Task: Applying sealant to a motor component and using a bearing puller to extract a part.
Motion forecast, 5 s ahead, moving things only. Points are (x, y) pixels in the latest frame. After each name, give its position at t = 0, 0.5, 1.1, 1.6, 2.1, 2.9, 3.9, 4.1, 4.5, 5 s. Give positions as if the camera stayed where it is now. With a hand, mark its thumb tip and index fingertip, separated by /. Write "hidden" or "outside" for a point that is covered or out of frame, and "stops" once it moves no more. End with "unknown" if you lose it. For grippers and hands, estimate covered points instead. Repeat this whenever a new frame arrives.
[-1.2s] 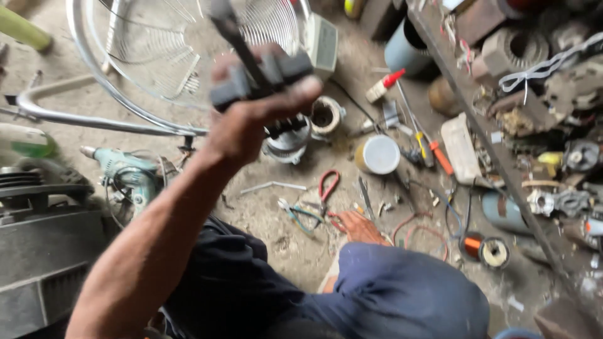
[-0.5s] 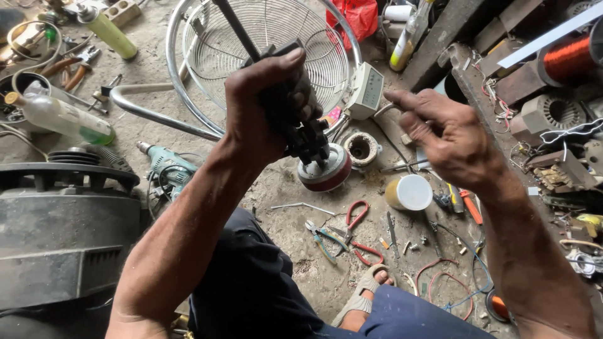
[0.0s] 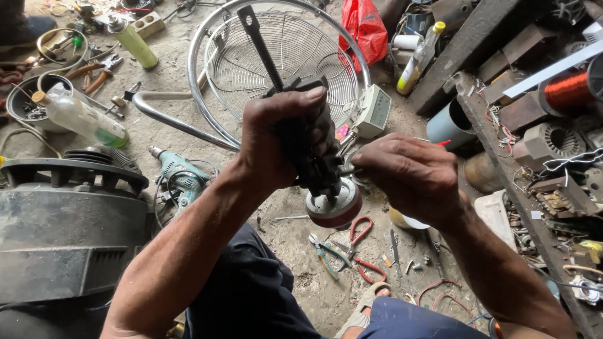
black bearing puller: (300, 127) (304, 133) (255, 86) (310, 131) (350, 178) (344, 195) (307, 137) (307, 144) (312, 154) (321, 150)
motor rotor with red band: (334, 204) (335, 206) (295, 136) (302, 131) (307, 127) (308, 130) (326, 213) (325, 224) (323, 235) (333, 232)
long L-shaped hex key: (347, 160) (346, 176) (336, 138) (356, 209) (384, 237) (378, 244) (388, 145) (390, 141) (400, 143) (379, 168)
left hand: (317, 92)/(304, 116) (328, 105)/(317, 122) (290, 90)/(284, 88) (343, 136)/(333, 126) (367, 187)/(356, 167) (364, 187)/(352, 180) (322, 115)/(312, 129) (322, 124)/(313, 135) (326, 133)/(319, 145) (335, 139)/(330, 149)
right hand: (361, 163)/(353, 162) (362, 176)/(351, 176) (354, 197)/(350, 175) (348, 172)/(339, 141) (347, 168)/(341, 166) (343, 155)/(336, 166) (360, 172)/(349, 166) (365, 181)/(353, 176) (357, 189)/(349, 190) (379, 170)/(366, 143)

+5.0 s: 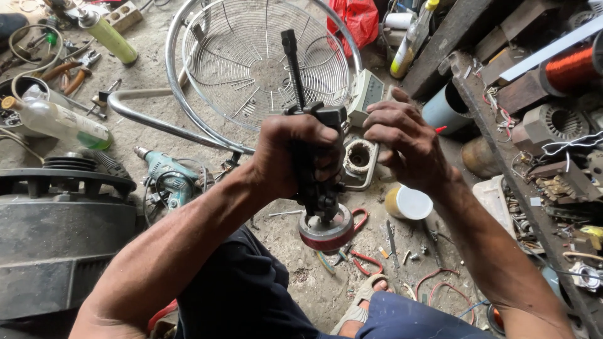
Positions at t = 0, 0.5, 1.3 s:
black bearing puller: (309, 143) (295, 116) (294, 114)
motor rotor with red band: (326, 229) (306, 184) (310, 176)
long L-shaped hex key: (373, 158) (338, 153) (339, 171)
left hand: (323, 131)/(319, 142) (329, 137)/(322, 136) (330, 132)/(322, 127)
right hand: (372, 160)/(359, 132) (341, 150)/(328, 145) (335, 148)/(329, 139)

